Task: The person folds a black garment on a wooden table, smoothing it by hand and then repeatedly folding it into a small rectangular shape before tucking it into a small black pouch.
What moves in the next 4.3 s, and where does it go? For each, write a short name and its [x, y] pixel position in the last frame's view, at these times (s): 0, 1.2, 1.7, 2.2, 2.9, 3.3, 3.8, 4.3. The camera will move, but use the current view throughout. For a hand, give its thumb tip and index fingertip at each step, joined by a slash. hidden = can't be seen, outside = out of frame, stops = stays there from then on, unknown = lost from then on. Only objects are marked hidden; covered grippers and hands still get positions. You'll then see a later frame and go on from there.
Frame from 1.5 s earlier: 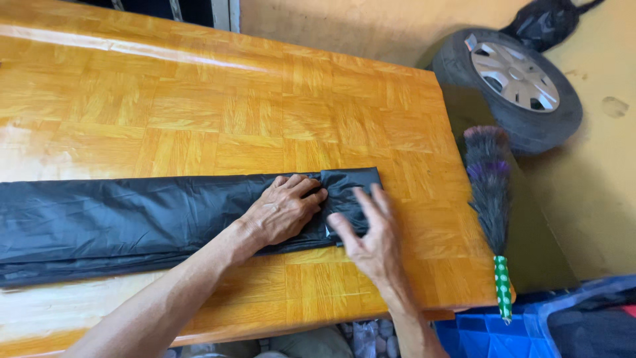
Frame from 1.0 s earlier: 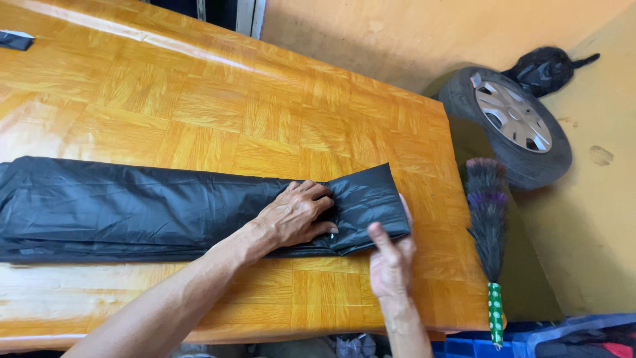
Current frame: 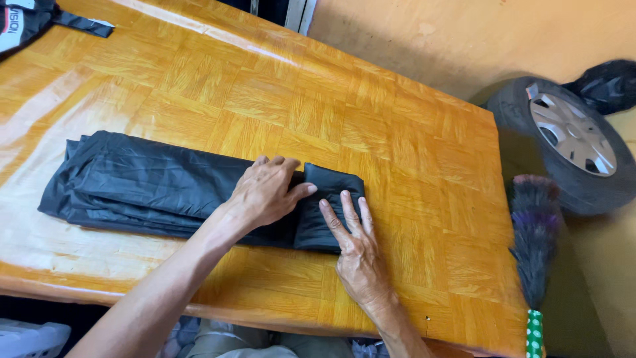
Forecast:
black folded garment: [204, 194] [276, 195] [279, 191] [281, 191] [283, 192] [267, 188] stops
left hand: [317, 185]/[294, 179] [354, 207]/[356, 186] [355, 215]/[367, 188] [359, 220]/[365, 185] [364, 226]/[363, 179] [353, 223]/[350, 176] [350, 220]/[345, 175] [350, 220]/[344, 174]
right hand: [357, 255]/[322, 204] [363, 200]/[360, 173] [362, 203]/[362, 176] [361, 205]/[390, 184] [355, 207]/[373, 178] [352, 192]/[361, 167] [347, 188]/[357, 163] [348, 190]/[358, 162]

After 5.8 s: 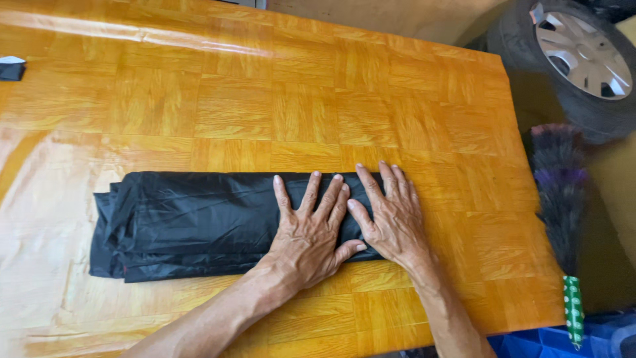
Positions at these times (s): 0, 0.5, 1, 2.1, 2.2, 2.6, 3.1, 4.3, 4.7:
black folded garment: [253, 221] [262, 217] [271, 216] [327, 207] [334, 209] stops
left hand: [365, 247]/[347, 190] [364, 247]/[343, 188] [245, 251]/[141, 261] [256, 213]/[273, 185] [259, 230]/[289, 182] [320, 189]/[294, 201] [337, 200]/[341, 168] [346, 236]/[334, 193] [355, 275]/[338, 178]
right hand: [353, 204]/[359, 167] [347, 208]/[341, 171] [347, 201]/[335, 170] [352, 194]/[347, 164] [351, 194]/[346, 165] [353, 197]/[344, 165] [359, 194]/[349, 161] [365, 190]/[355, 157] [354, 197]/[348, 161]

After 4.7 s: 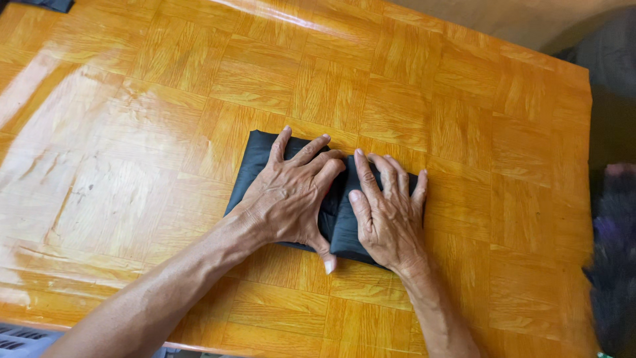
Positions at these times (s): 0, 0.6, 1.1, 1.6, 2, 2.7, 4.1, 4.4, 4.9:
black folded garment: [328, 201] [338, 204] [333, 199] [319, 204] [308, 198] [288, 191] [326, 185] [325, 186] [322, 200]
left hand: [332, 279]/[340, 170] [355, 233]/[357, 160] [343, 212]/[347, 163] [325, 203]/[320, 198] [313, 196]/[290, 153] [283, 165]/[279, 147] [333, 212]/[315, 166] [312, 197]/[311, 169] [320, 176]/[303, 139]
right hand: [354, 194]/[357, 153] [367, 193]/[407, 158] [438, 175]/[424, 159] [318, 248]/[388, 193] [287, 227]/[350, 171] [261, 241]/[284, 167] [289, 226]/[350, 156] [252, 205]/[289, 172] [263, 134]/[302, 120]

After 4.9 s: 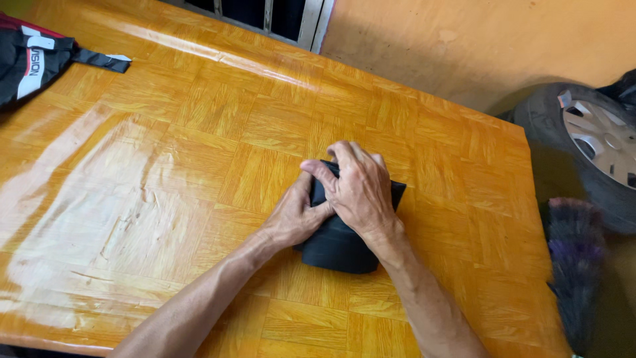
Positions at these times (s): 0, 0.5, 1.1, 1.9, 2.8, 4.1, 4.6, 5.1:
black folded garment: [346, 221] [338, 200] [350, 186] [358, 209] [356, 214] [325, 202] [351, 206] [349, 213]
left hand: [343, 202]/[325, 175] [324, 176]/[332, 150] [341, 198]/[312, 142] [348, 216]/[326, 161] [342, 209]/[319, 155] [301, 165]/[306, 166] [342, 226]/[325, 188] [344, 221]/[329, 192]
right hand: [306, 168]/[331, 158] [319, 209]/[335, 175] [345, 208]/[367, 172] [331, 210]/[355, 161] [381, 185]/[408, 193] [336, 227]/[336, 189] [357, 224]/[372, 179] [350, 214]/[353, 168]

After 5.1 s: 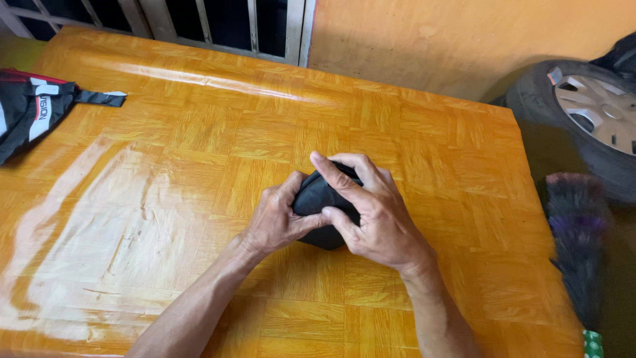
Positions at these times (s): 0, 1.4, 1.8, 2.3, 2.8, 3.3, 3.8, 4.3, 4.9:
black folded garment: [326, 206] [332, 195] [307, 175] [289, 165] [292, 158] [326, 169] [323, 203] [341, 205] [331, 216]
left hand: [327, 215]/[311, 190] [316, 179]/[295, 141] [289, 161]/[262, 136] [259, 152]/[238, 144] [266, 154]/[227, 136] [313, 180]/[281, 168] [321, 207]/[302, 168] [333, 205]/[316, 168] [328, 195]/[315, 160]
right hand: [322, 205]/[316, 162] [345, 156]/[344, 172] [306, 186]/[314, 177] [325, 191]/[328, 157] [324, 179]/[326, 167] [354, 165]/[338, 177] [334, 217]/[351, 156] [352, 185]/[372, 165] [331, 166]/[350, 173]

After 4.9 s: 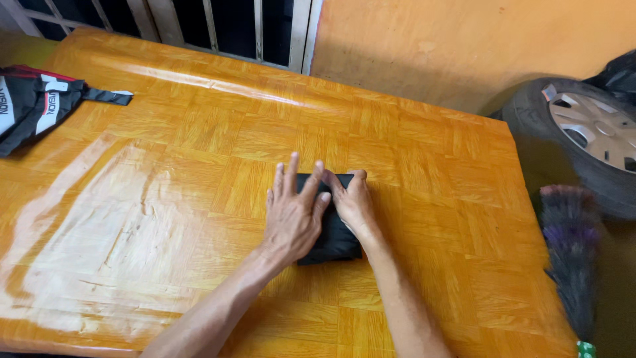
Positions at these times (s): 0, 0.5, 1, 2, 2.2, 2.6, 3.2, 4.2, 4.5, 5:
black folded garment: [328, 219] [321, 222] [311, 210] [316, 223] [314, 222] [308, 186] [316, 247] [283, 185] [290, 188] [304, 200]
left hand: [326, 197]/[315, 163] [321, 195]/[307, 176] [303, 165]/[290, 168] [315, 186]/[309, 175] [316, 186]/[311, 174] [315, 190]/[280, 153] [313, 196]/[320, 166] [275, 190]/[247, 173] [296, 211]/[257, 174] [317, 221]/[281, 184]
right hand: [330, 171]/[348, 179] [339, 168]/[342, 183] [346, 158]/[342, 159] [333, 164]/[333, 178] [328, 172]/[340, 174] [340, 166]/[347, 139] [353, 175]/[321, 191] [304, 211]/[332, 195] [294, 216]/[318, 180] [309, 216]/[312, 175]

